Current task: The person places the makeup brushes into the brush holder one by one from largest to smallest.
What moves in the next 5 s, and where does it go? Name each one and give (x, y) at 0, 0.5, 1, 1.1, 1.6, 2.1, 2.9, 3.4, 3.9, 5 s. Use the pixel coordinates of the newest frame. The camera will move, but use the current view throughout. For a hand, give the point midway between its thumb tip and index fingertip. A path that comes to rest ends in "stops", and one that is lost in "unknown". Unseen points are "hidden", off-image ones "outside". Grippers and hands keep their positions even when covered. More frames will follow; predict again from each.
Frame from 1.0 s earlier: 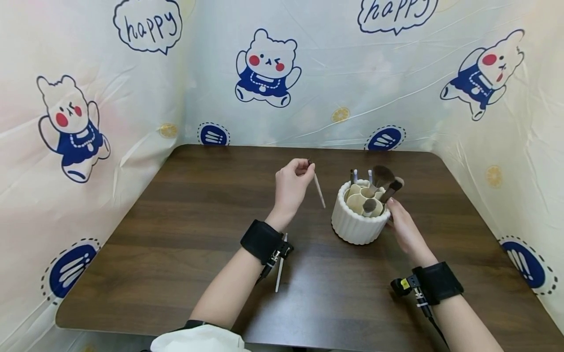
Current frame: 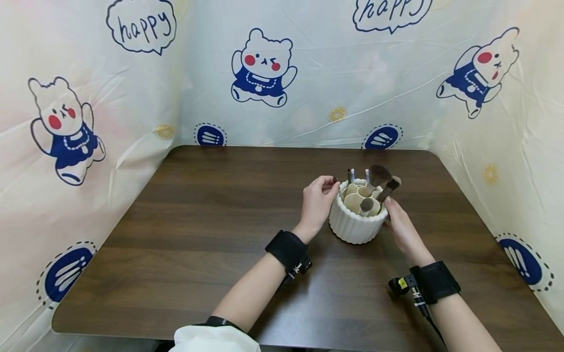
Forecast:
thin white makeup brush with lavender tip: hidden hidden hidden hidden hidden (278, 263) (271, 261) (274, 250) (309, 206) (352, 194)
left hand: (330, 183) (335, 191) (336, 195) (336, 195) (317, 206) (284, 229) (273, 243) (276, 231) (311, 186) (344, 192)

